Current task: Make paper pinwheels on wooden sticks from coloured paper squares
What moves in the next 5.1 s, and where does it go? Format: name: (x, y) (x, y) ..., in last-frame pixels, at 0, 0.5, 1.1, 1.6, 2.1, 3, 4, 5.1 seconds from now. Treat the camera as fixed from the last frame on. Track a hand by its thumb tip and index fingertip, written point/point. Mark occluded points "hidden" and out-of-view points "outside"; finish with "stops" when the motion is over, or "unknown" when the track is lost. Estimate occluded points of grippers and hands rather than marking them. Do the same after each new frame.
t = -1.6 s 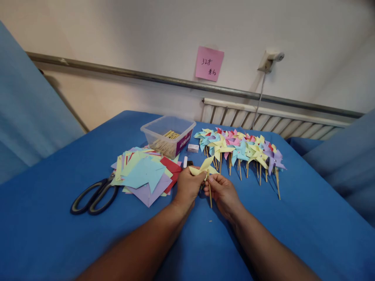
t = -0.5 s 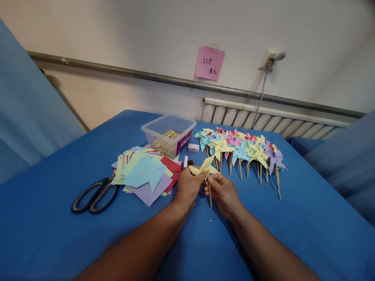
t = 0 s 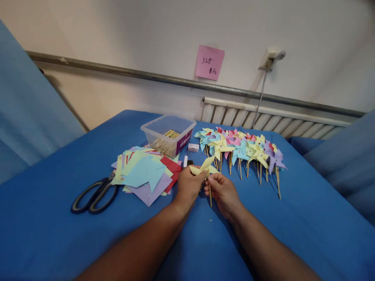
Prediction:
yellow paper pinwheel on a wooden stick: (206, 169) (207, 168) (207, 168) (212, 167) (220, 165) (212, 171) (206, 165) (212, 172)
left hand: (208, 171)/(203, 171) (207, 171)/(203, 170) (209, 171)/(205, 169) (212, 174)/(208, 167) (209, 169)/(206, 159) (213, 169)/(211, 169) (208, 164)/(206, 164) (214, 172)/(213, 172)
right hand: (207, 177)/(209, 182) (208, 177)/(210, 181) (209, 176)/(211, 182) (212, 173)/(214, 179) (220, 168)/(219, 174) (211, 173)/(208, 178) (216, 172)/(214, 174) (222, 171)/(217, 162)

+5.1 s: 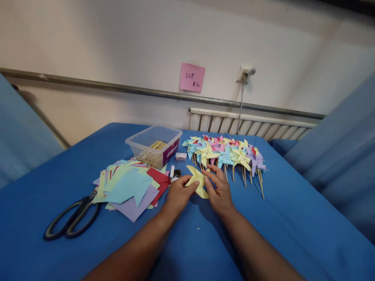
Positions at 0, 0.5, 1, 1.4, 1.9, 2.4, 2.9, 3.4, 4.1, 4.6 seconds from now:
yellow paper pinwheel on a wooden stick: (199, 181) (197, 179) (193, 179) (193, 179) (191, 176) (190, 176) (193, 175) (193, 176) (197, 176) (198, 175)
left hand: (200, 181)/(200, 181) (198, 180)/(198, 181) (194, 178)/(192, 177) (196, 180)/(193, 180) (192, 176)/(189, 177) (190, 175)/(185, 179) (193, 176)/(188, 181) (193, 175)/(188, 181) (194, 175)/(195, 181) (195, 175)/(197, 179)
right hand: (208, 180)/(202, 171) (205, 181)/(204, 170) (195, 190)/(199, 169) (196, 187)/(198, 169) (190, 192)/(198, 177) (189, 194)/(188, 190) (187, 193)/(186, 199) (188, 193)/(185, 199) (194, 185)/(198, 182) (197, 184)/(200, 185)

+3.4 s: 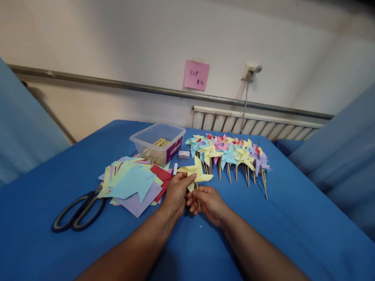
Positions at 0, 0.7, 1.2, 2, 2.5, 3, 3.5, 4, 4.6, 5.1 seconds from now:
yellow paper pinwheel on a wooden stick: (196, 173) (200, 174) (201, 173) (200, 173) (199, 172) (199, 172) (200, 171) (200, 172) (196, 175) (188, 171)
left hand: (196, 173)/(191, 179) (197, 173)/(198, 179) (199, 173)/(201, 177) (200, 175)/(200, 172) (200, 175)/(201, 176) (199, 174)/(199, 171) (199, 173)/(200, 176) (197, 172)/(200, 178) (198, 173)/(199, 172) (192, 168)/(192, 168)
right hand: (191, 190)/(188, 197) (198, 183)/(201, 180) (201, 182)/(203, 183) (199, 182)/(201, 183) (199, 181)/(202, 185) (199, 181)/(201, 185) (199, 181)/(202, 184) (200, 180)/(202, 185) (195, 184)/(199, 188) (190, 190)/(194, 192)

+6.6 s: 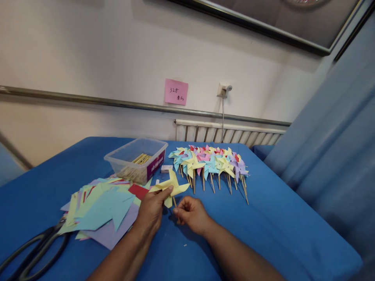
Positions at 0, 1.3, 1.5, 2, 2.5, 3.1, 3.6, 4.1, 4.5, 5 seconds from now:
yellow paper pinwheel on a wooden stick: (172, 187) (220, 167) (219, 167) (222, 169) stops
light blue slit paper square: (107, 210) (107, 210) (107, 210) (107, 210) (107, 210) (112, 208) (136, 198) (179, 199) (182, 193) (179, 201)
left hand: (175, 187)/(174, 183) (187, 198)/(187, 196) (191, 202)/(189, 200) (194, 213)/(195, 211) (182, 205)/(183, 207) (129, 223)/(123, 206) (136, 193)/(138, 187) (178, 190)/(178, 191) (178, 191)/(175, 187) (176, 188)/(174, 189)
right hand: (172, 209)/(178, 212) (217, 182)/(218, 187) (217, 182)/(219, 186) (208, 185)/(210, 190) (183, 194)/(184, 192) (177, 203)/(173, 201) (180, 190)/(177, 192) (184, 189)/(186, 188) (188, 186)/(186, 184) (180, 193)/(182, 191)

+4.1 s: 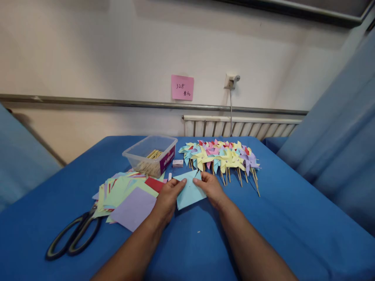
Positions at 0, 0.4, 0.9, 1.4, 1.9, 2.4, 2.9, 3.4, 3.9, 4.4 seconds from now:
light blue slit paper square: (190, 189) (192, 184) (189, 191) (188, 193) (188, 194) (188, 193) (185, 188) (193, 182) (192, 183) (189, 187)
left hand: (189, 181)/(188, 182) (189, 182)/(186, 179) (186, 180)/(185, 180) (185, 180)/(181, 179) (184, 179)/(181, 179) (186, 180)/(183, 179) (182, 178)/(178, 183) (181, 176)/(186, 181) (189, 181)/(185, 184) (185, 179)/(182, 183)
right hand: (194, 180)/(196, 180) (198, 177)/(196, 175) (191, 184)/(192, 183) (190, 186)/(191, 184) (189, 187)/(191, 186) (189, 185)/(192, 185) (194, 180)/(193, 183) (201, 174)/(200, 173) (199, 176)/(197, 174) (196, 179)/(195, 178)

